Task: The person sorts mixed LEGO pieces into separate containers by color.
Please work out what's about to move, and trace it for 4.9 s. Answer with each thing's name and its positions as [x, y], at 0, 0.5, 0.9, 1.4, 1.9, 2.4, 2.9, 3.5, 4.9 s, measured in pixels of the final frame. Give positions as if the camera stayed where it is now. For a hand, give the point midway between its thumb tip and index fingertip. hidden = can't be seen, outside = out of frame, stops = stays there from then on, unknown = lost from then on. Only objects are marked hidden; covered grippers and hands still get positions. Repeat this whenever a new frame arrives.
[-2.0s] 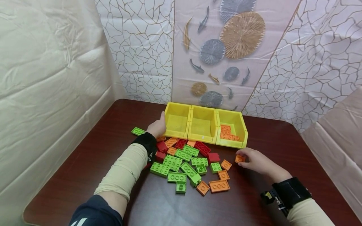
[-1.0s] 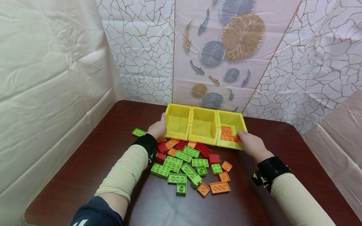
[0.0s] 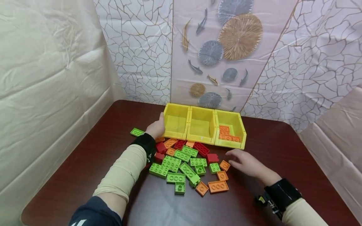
small square orange brick: [225, 166] [223, 164] [224, 161] [230, 144] [226, 130] [224, 130] [223, 129] [227, 132] [227, 132]
small square orange brick: [222, 176] [222, 176] [222, 176] [222, 176] [222, 176] [222, 176] [222, 176] [222, 176] [232, 131]
right hand: [231, 156] [226, 164] [225, 162] [230, 145] [227, 131] [224, 131] [226, 132] [226, 165] [233, 132]

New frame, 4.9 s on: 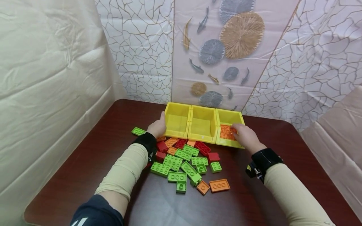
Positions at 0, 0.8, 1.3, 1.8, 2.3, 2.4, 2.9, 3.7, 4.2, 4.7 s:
long orange brick: [219, 185] [219, 185] [219, 185] [219, 186] [221, 185] [226, 175] [235, 134] [226, 125] stops
right hand: [234, 131] [229, 132] [228, 136] [220, 182] [222, 185] [227, 176] [234, 135] [226, 125] [227, 124] [209, 172]

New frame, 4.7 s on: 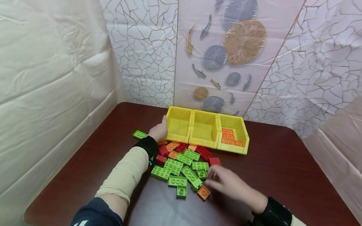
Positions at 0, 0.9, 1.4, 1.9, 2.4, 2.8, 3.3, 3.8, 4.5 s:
small square orange brick: [204, 193] [230, 155] [239, 136] [237, 136] stops
long orange brick: [162, 143] [162, 143] [162, 143] [162, 143] [162, 143] [162, 143] [162, 143] [162, 141] [167, 130]
left hand: [169, 125] [170, 121] [169, 124] [169, 124] [169, 124] [169, 124] [168, 122] [164, 142] [169, 133]
right hand: [210, 176] [231, 159] [243, 138] [241, 137] [241, 138] [242, 131] [247, 129] stops

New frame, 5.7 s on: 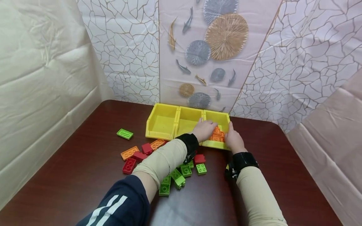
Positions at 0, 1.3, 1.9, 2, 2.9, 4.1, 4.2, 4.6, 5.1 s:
long orange brick: [130, 153] [130, 153] [132, 150] [132, 150] [208, 134] [218, 136] [214, 136] stops
left hand: [218, 127] [154, 135] [136, 153] [135, 151] [206, 136] [217, 136] [215, 134] [190, 127] [160, 142]

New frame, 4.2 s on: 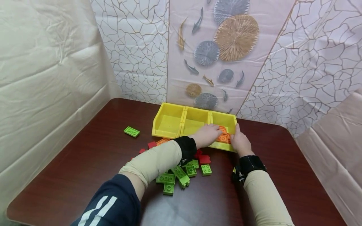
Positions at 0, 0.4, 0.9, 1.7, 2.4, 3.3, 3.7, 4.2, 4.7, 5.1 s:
long orange brick: [162, 141] [163, 142] [164, 142] [163, 143] [164, 141] [210, 121] [223, 122] [222, 125] stops
left hand: [221, 135] [197, 127] [166, 142] [163, 146] [163, 143] [210, 122] [223, 121] [221, 123] [218, 125] [206, 128]

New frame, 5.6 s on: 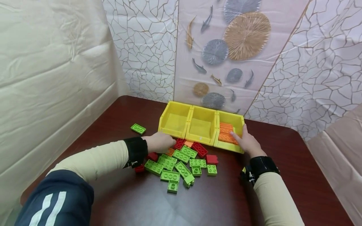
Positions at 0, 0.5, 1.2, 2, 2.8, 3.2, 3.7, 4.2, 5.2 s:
small square orange brick: [170, 151] [170, 149] [226, 123] [223, 127] stops
smooth square orange tile: [188, 144] [188, 144] [188, 144] [188, 144] [189, 149] [204, 142] [224, 132] [229, 133] [226, 133]
left hand: [175, 150] [174, 150] [229, 124] [213, 129] [190, 149] [194, 148] [223, 137] [231, 134] [205, 151]

